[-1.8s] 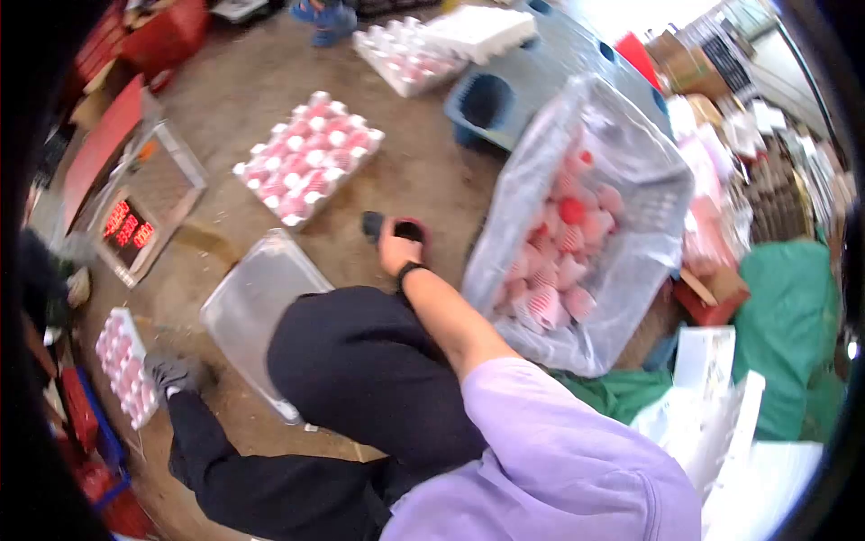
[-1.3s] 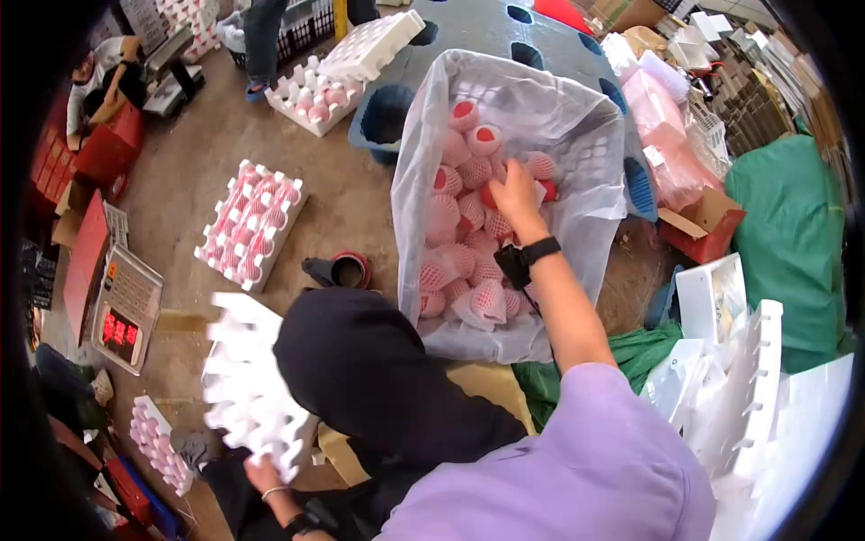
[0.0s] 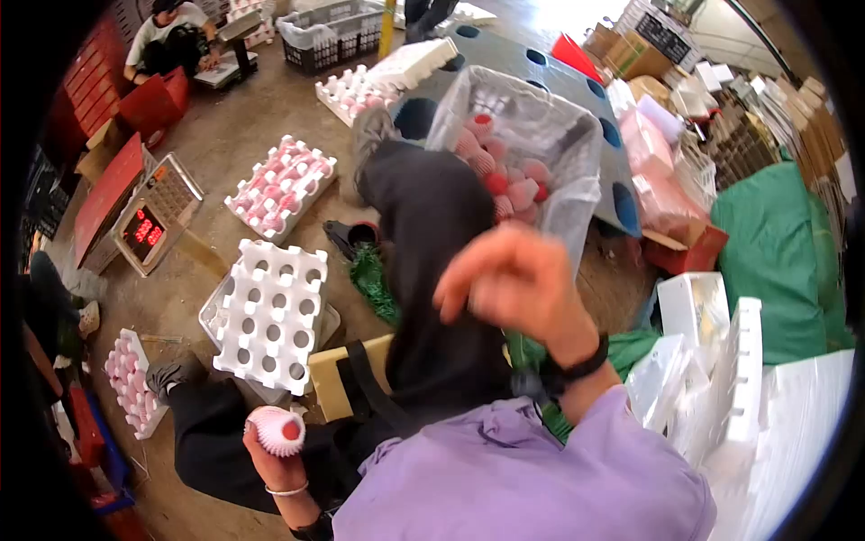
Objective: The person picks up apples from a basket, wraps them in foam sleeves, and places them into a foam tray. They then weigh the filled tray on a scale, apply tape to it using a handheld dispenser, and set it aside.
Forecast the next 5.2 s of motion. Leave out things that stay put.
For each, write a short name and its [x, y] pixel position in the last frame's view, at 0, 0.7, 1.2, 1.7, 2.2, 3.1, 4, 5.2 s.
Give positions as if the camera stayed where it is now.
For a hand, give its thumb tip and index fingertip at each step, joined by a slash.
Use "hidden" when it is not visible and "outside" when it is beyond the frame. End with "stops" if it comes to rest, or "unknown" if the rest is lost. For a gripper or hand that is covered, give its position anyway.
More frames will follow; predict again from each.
apple in foam sleeve: [277, 431] [252, 371] [226, 357] hidden hidden [235, 351] stops
apple in foam sleeve: hidden hidden [366, 169] [268, 337] [246, 325] stops
bare red apple: [496, 183] [496, 183] [496, 183] [496, 183] [496, 183] [454, 248] [476, 237] [476, 237]
apple in foam sleeve: hidden hidden hidden hidden hidden hidden [504, 188] [356, 335]
left hand: [247, 423]/[261, 409] [239, 371]/[233, 364] [237, 358]/[213, 353] [239, 360]/[226, 343] [261, 356]/[238, 336] [385, 261]/[384, 249] [462, 266]/[456, 246] [375, 353]/[350, 319]
right hand: [469, 297]/[458, 279] [539, 188]/[534, 177] [321, 190]/[305, 166] [245, 319]/[232, 323] [233, 331]/[241, 325] [486, 200]/[466, 218] [512, 192]/[507, 187] [494, 196]/[498, 191]

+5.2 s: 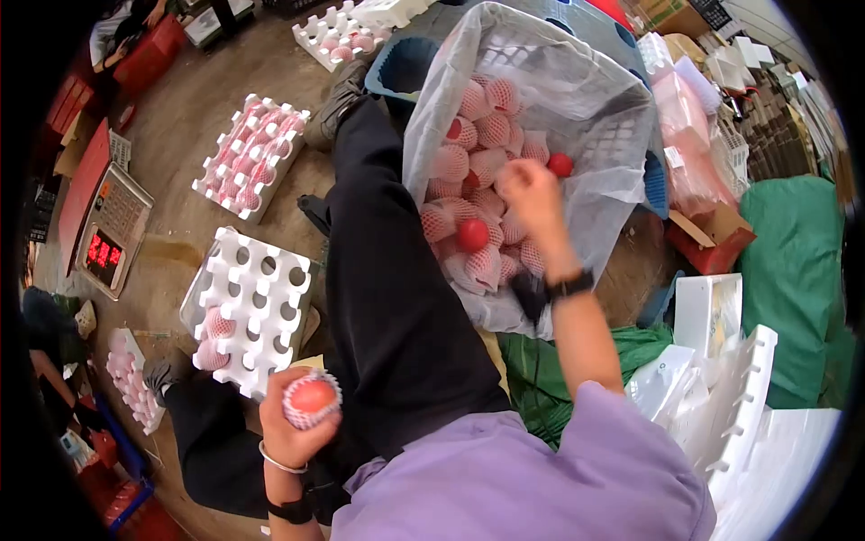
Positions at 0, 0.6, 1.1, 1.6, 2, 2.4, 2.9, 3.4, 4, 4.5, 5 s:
apple in foam sleeve: [311, 399] [262, 423] [229, 368] stops
apple in foam sleeve: hidden [482, 221] [286, 373] [247, 384] [244, 422] [273, 428] [227, 336] [244, 329] [239, 334] stops
apple in foam sleeve: hidden hidden hidden hidden hidden hidden hidden [513, 217] [386, 332] [247, 402] [261, 384]
apple in foam sleeve: hidden hidden hidden hidden hidden hidden hidden hidden hidden [488, 190] [250, 372]
left hand: [334, 417]/[304, 376] [231, 411]/[241, 394] [242, 367]/[220, 351] [247, 365]/[233, 354] [228, 405]/[235, 390] [266, 419]/[260, 399] [240, 347]/[223, 326] [257, 335]/[239, 317] [351, 343]/[351, 295] [237, 404]/[232, 400] [258, 381]/[244, 374]
right hand: [496, 195]/[504, 187] [495, 245]/[496, 183] [297, 348]/[290, 320] [271, 399]/[250, 352] [267, 428]/[243, 388] [293, 443]/[264, 416] [407, 298]/[403, 277] [504, 230]/[514, 199] [475, 220]/[478, 184] [486, 196]/[487, 157] [268, 400]/[235, 344]

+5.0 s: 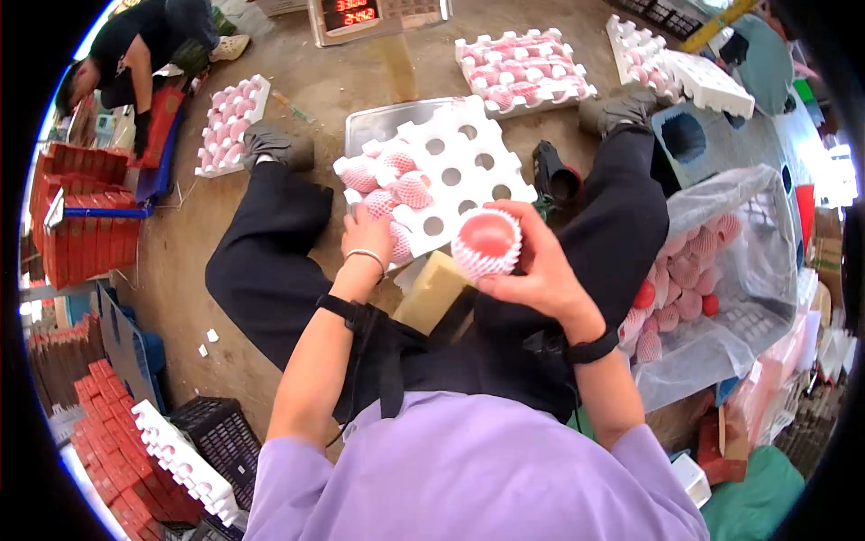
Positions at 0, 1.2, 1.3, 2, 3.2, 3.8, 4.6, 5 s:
apple in foam sleeve: [487, 243] [423, 222] [424, 224] [413, 214] stops
apple in foam sleeve: hidden hidden hidden [690, 304] [619, 311] [426, 267] [417, 145] [424, 128]
apple in foam sleeve: hidden hidden hidden hidden hidden hidden [594, 132] [464, 117]
left hand: [396, 236]/[388, 218] [371, 229]/[353, 218] [373, 216]/[358, 212] [332, 160]/[321, 154] [630, 293]/[619, 271] [407, 245]/[432, 252] [424, 170]/[414, 130] [433, 143]/[434, 127]
right hand: [488, 283]/[495, 208] [423, 229]/[422, 222] [421, 230]/[419, 224] [685, 301]/[702, 300] [727, 216]/[736, 229] [702, 267]/[698, 263] [616, 147]/[600, 108] [469, 130]/[471, 130]

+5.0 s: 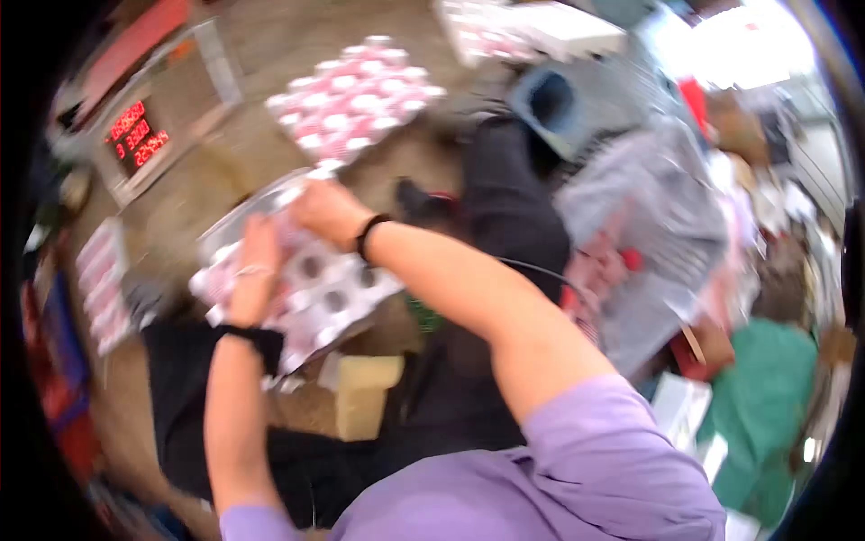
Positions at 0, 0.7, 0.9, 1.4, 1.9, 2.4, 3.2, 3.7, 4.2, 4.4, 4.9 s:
apple in foam sleeve: [300, 203] [318, 204] stops
apple in foam sleeve: hidden [632, 195] [625, 193] [543, 372] [292, 322] [299, 267] stops
apple in foam sleeve: hidden hidden hidden hidden [498, 208] [337, 236] stops
apple in foam sleeve: hidden hidden hidden hidden hidden hidden [613, 170] [447, 429] [306, 416] [310, 329] [335, 296]
apple in foam sleeve: hidden hidden hidden hidden hidden hidden hidden [568, 224] [615, 317] [405, 293] [363, 280]
left hand: [283, 244]/[276, 226] [275, 319]/[249, 283] [335, 327]/[317, 288] [550, 349]/[544, 339] [307, 340]/[281, 300] [304, 276]/[300, 243] [306, 351]/[288, 320] [476, 454]/[474, 405] [309, 445]/[304, 388] [328, 355]/[294, 323] [331, 312]/[319, 289]
right hand: [311, 217]/[313, 215] [627, 192]/[636, 191] [622, 190]/[631, 183] [601, 213]/[605, 211] [521, 254]/[513, 189] [331, 251]/[327, 242] [610, 168]/[623, 161] [562, 238]/[581, 211] [625, 351]/[583, 274] [425, 320]/[419, 275] [375, 292]/[355, 270]

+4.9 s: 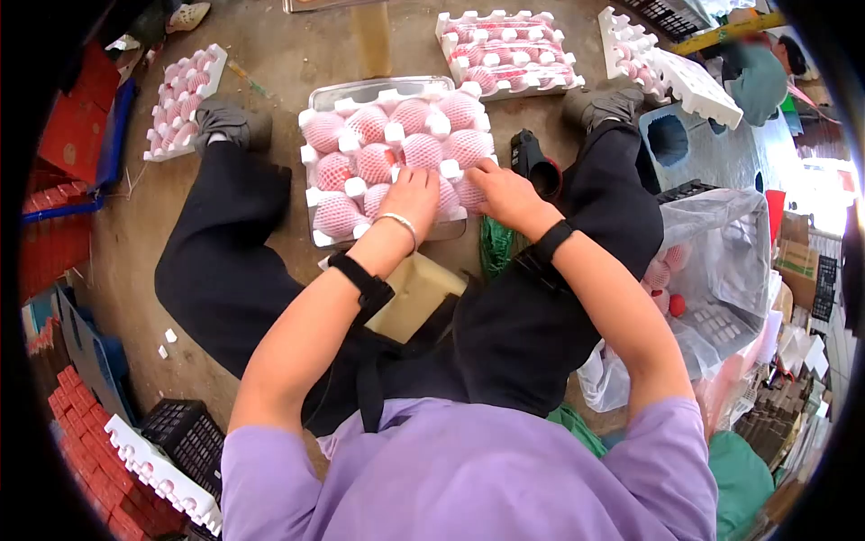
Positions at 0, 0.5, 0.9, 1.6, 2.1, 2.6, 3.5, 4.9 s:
white foam tray: [397, 160] [397, 160] [400, 158] [370, 150] [367, 143] [367, 143] [346, 149] [370, 149]
black tape dispenser with red tape: [535, 165] [535, 165] [535, 165] [534, 159] [545, 97] [415, 180] [321, 92] [504, 139]
apple in foam sleeve: [435, 195] [395, 186] stops
apple in foam sleeve: [473, 191] [439, 176] stops
left hand: [428, 205]/[431, 177] [283, 193]/[275, 176] [395, 230]/[386, 186] [386, 210]/[393, 171] [392, 208]/[388, 178] [309, 161]/[321, 164] [292, 126]/[278, 105] [286, 124]/[298, 130]
right hand: [479, 207]/[472, 178] [546, 176]/[552, 164] [475, 161]/[473, 172] [514, 173]/[536, 171] [600, 102]/[571, 93] [447, 147]/[443, 157] [316, 79]/[351, 76] [475, 113]/[459, 102]

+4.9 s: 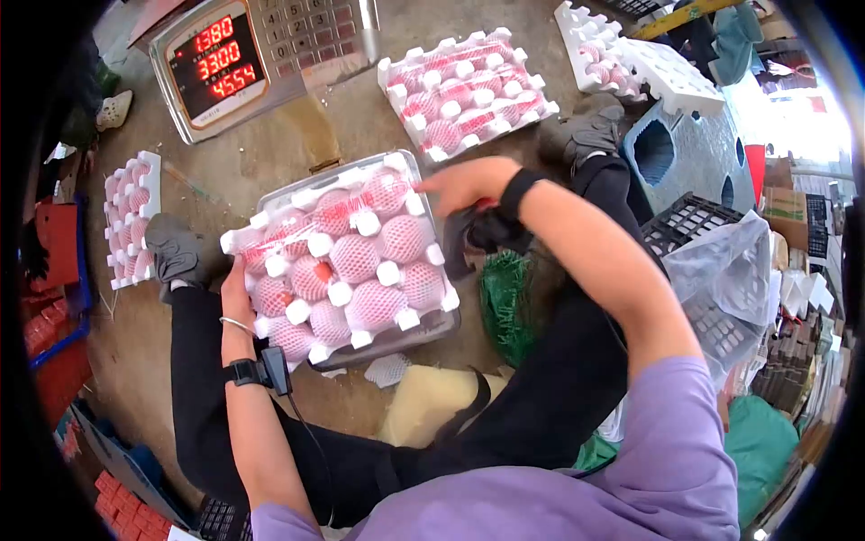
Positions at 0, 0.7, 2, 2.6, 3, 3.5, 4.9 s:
white foam tray: [338, 260] [342, 284] [295, 314] [338, 305] [346, 298] [314, 316] [323, 296]
black tape dispenser with red tape: [484, 233] [502, 260] [264, 331] [292, 335] [302, 322] [267, 345] [508, 319]
left hand: [239, 256]/[255, 253] [244, 291]/[245, 248] [278, 274]/[275, 271] [280, 311]/[266, 278] [268, 316]/[267, 277] [259, 310]/[243, 279] [262, 338]/[258, 305]
right hand: [446, 211]/[423, 190] [462, 242]/[438, 226] [283, 301]/[317, 281] [295, 302]/[331, 277] [279, 295]/[313, 269] [275, 308]/[312, 285] [481, 264]/[484, 245]

